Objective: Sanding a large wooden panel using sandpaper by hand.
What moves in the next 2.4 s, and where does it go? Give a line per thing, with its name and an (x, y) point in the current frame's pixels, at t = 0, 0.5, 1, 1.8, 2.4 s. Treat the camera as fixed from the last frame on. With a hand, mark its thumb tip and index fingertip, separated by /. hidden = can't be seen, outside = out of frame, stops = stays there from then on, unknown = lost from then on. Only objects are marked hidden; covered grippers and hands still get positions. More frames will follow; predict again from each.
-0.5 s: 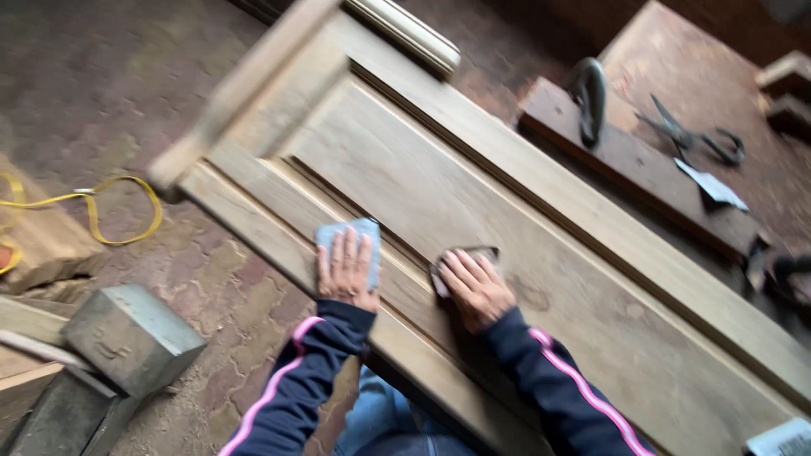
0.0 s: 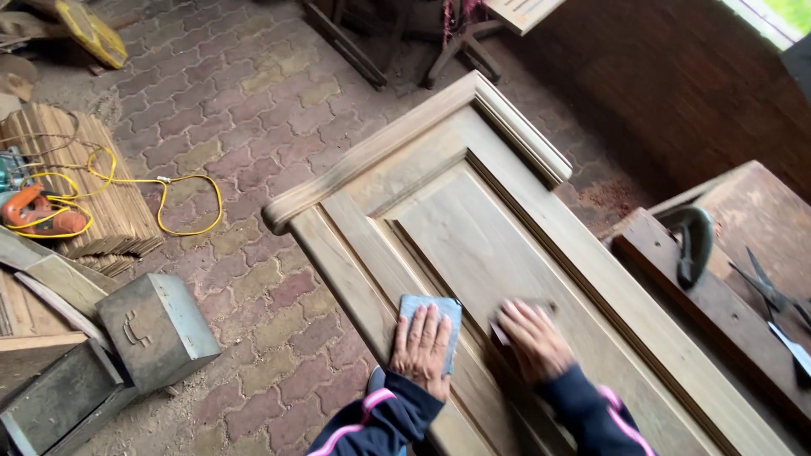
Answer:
blue-gray sandpaper piece: (428, 329) (424, 328) (401, 278) (431, 214) (439, 329)
crumpled brown sandpaper piece: (522, 322) (459, 267) (519, 281) (667, 427) (521, 314)
left hand: (449, 363)/(442, 315) (444, 367)/(436, 317) (423, 306)/(415, 263) (475, 250)/(466, 215) (464, 359)/(455, 310)
right hand: (509, 341)/(499, 315) (447, 285)/(437, 261) (503, 296)/(497, 272) (640, 433)/(649, 407) (506, 332)/(498, 308)

